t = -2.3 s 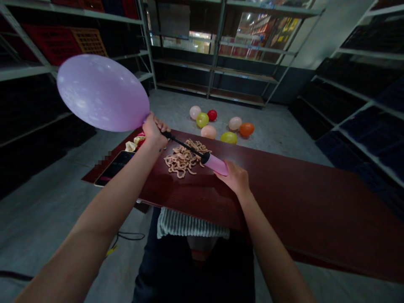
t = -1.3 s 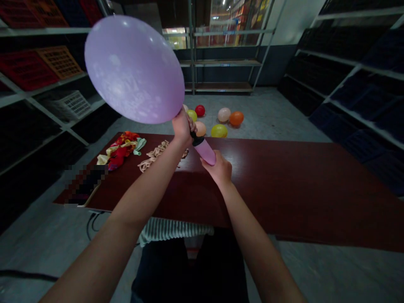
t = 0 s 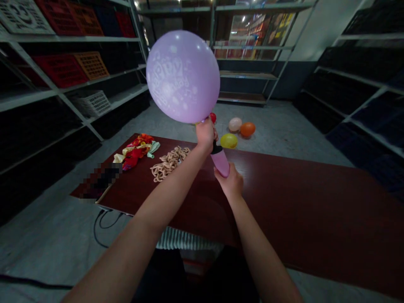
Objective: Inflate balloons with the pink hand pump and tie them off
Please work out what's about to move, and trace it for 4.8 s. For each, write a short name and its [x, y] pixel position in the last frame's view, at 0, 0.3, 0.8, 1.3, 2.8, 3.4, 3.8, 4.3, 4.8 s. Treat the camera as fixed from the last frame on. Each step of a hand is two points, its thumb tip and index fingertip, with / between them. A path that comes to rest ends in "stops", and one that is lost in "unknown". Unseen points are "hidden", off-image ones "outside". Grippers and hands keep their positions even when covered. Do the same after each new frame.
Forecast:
purple printed balloon: [183, 77] [171, 87] [101, 114] [56, 93] [59, 122] [157, 68] [142, 97] [76, 118] [88, 85]
pink hand pump: [220, 161] [217, 161] [202, 169] [206, 168] [199, 171] [218, 160] [208, 161] [199, 170] [208, 166]
left hand: [207, 110]/[208, 122] [201, 118]/[201, 130] [152, 126]/[154, 138] [132, 104]/[143, 121] [121, 120]/[130, 134] [202, 102]/[204, 120] [184, 120]/[186, 131] [136, 125]/[138, 136] [151, 98]/[157, 116]
right hand: [216, 168]/[224, 165] [214, 169]/[222, 165] [206, 178]/[212, 169] [208, 175]/[216, 167] [202, 178]/[209, 169] [213, 168]/[222, 165] [207, 171]/[216, 165] [204, 177]/[210, 168] [209, 173]/[216, 167]

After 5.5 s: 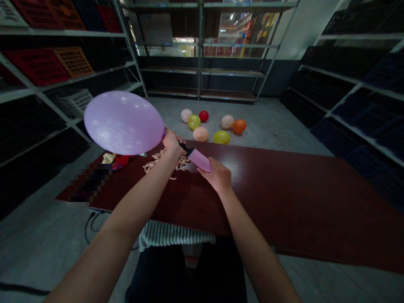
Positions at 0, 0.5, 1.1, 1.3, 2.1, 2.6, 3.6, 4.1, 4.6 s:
purple printed balloon: [124, 123] [44, 125] [132, 63] [170, 78] [58, 111] [27, 82] [127, 128] [45, 130] [128, 57]
pink hand pump: [198, 159] [190, 166] [208, 156] [213, 153] [193, 164] [200, 162] [196, 163] [189, 167] [207, 157]
left hand: [165, 125]/[172, 136] [121, 125]/[119, 133] [179, 96]/[180, 107] [202, 113]/[202, 119] [134, 125]/[134, 132] [129, 86]/[142, 107] [170, 133]/[167, 140] [115, 123]/[120, 136] [180, 102]/[179, 116]
right hand: [200, 168]/[207, 162] [196, 174]/[202, 164] [205, 164]/[213, 159] [209, 160]/[217, 159] [197, 172]/[203, 162] [202, 170]/[210, 161] [201, 170]/[206, 164] [197, 173]/[201, 167] [206, 166]/[212, 160]

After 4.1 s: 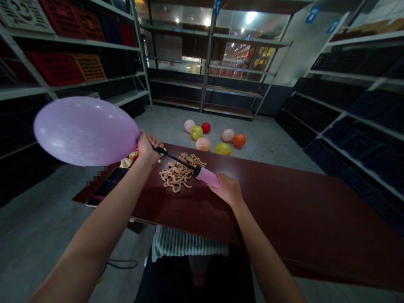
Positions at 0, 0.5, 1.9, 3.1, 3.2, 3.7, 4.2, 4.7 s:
purple printed balloon: [86, 131] [176, 78] [117, 79] [103, 126] [88, 124] [137, 69] [186, 84] [124, 115]
pink hand pump: [206, 176] [224, 168] [219, 170] [210, 175] [210, 175] [223, 169] [225, 166] [212, 173]
left hand: [143, 129]/[148, 142] [206, 117]/[207, 129] [169, 104]/[174, 119] [159, 137]/[160, 145] [150, 136]/[150, 144] [185, 101]/[189, 115] [215, 126]/[217, 138] [173, 135]/[174, 144]
right hand: [211, 183]/[215, 176] [220, 176]/[225, 171] [217, 179]/[222, 172] [212, 183]/[217, 174] [212, 183]/[216, 174] [218, 177]/[224, 171] [220, 175]/[228, 171] [214, 182]/[218, 174]

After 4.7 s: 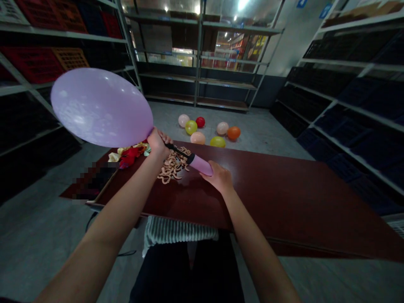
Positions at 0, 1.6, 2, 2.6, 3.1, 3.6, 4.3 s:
purple printed balloon: [102, 108] [123, 113] [69, 105] [154, 92] [102, 132] [67, 80] [145, 104]
pink hand pump: [199, 164] [203, 164] [200, 167] [214, 162] [200, 169] [206, 167] [209, 162]
left hand: [159, 128]/[159, 136] [170, 127]/[166, 134] [139, 122]/[137, 130] [196, 130]/[198, 138] [157, 135]/[156, 144] [144, 109]/[149, 122] [188, 128]/[187, 137]
right hand: [202, 173]/[207, 165] [206, 172]/[209, 163] [204, 174]/[207, 164] [214, 170]/[219, 163] [205, 176]/[209, 169] [207, 174]/[213, 168] [210, 171]/[216, 166]

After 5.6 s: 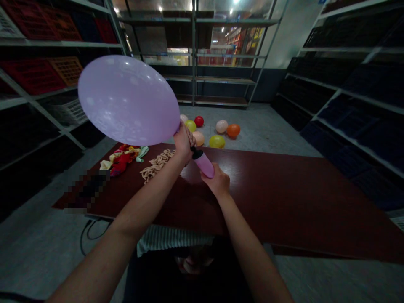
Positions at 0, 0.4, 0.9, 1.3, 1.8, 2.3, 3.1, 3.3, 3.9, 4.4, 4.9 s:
purple printed balloon: [129, 100] [92, 121] [32, 115] [94, 70] [111, 97] [75, 130] [87, 123] [80, 121] [74, 141] [99, 141] [92, 135]
pink hand pump: [204, 163] [195, 168] [192, 171] [204, 165] [201, 163] [217, 173] [197, 161] [202, 162] [219, 177] [200, 169] [212, 174]
left hand: [182, 121]/[187, 136] [153, 131]/[157, 143] [114, 120]/[121, 135] [167, 103]/[173, 120] [169, 122]/[173, 135] [140, 130]/[143, 141] [153, 129]/[154, 141] [146, 125]/[149, 137] [139, 135]/[143, 146] [156, 138]/[161, 151] [151, 136]/[152, 148]
right hand: [203, 172]/[210, 166] [198, 177]/[203, 169] [195, 180]/[201, 169] [202, 174]/[209, 167] [202, 173]/[209, 164] [222, 182]/[225, 170] [198, 174]/[204, 163] [204, 175]/[209, 161] [221, 186]/[224, 173] [200, 180]/[205, 169] [215, 183]/[219, 171]

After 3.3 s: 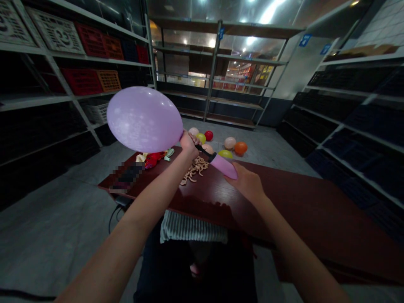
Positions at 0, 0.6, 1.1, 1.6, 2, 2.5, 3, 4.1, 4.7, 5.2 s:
purple printed balloon: [145, 120] [136, 133] [152, 136] [147, 131] [137, 127] [138, 127] [135, 124] [151, 128] [212, 127] [228, 136]
pink hand pump: [223, 166] [236, 181] [220, 173] [229, 178] [236, 178] [215, 165] [225, 175] [206, 167] [234, 187] [234, 187]
left hand: [186, 129]/[189, 139] [177, 137]/[181, 145] [191, 140]/[195, 150] [185, 139]/[187, 147] [178, 133]/[182, 143] [185, 134]/[189, 145] [178, 137]/[180, 145] [194, 144]/[197, 152] [201, 154]/[201, 155] unknown
right hand: [226, 176]/[230, 166] [239, 188]/[241, 178] [221, 180]/[225, 172] [232, 186]/[236, 176] [239, 185]/[242, 176] [216, 173]/[221, 164] [229, 183]/[233, 173] [203, 169]/[206, 159] [207, 170]/[202, 158] [215, 161]/[213, 156]

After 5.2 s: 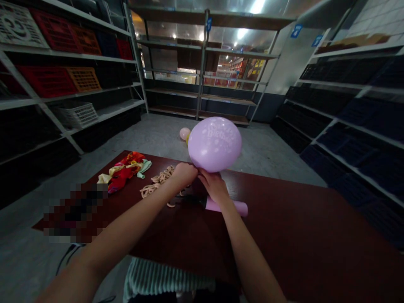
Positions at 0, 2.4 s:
right hand: [200, 176]/[198, 169] [206, 181]/[200, 181]

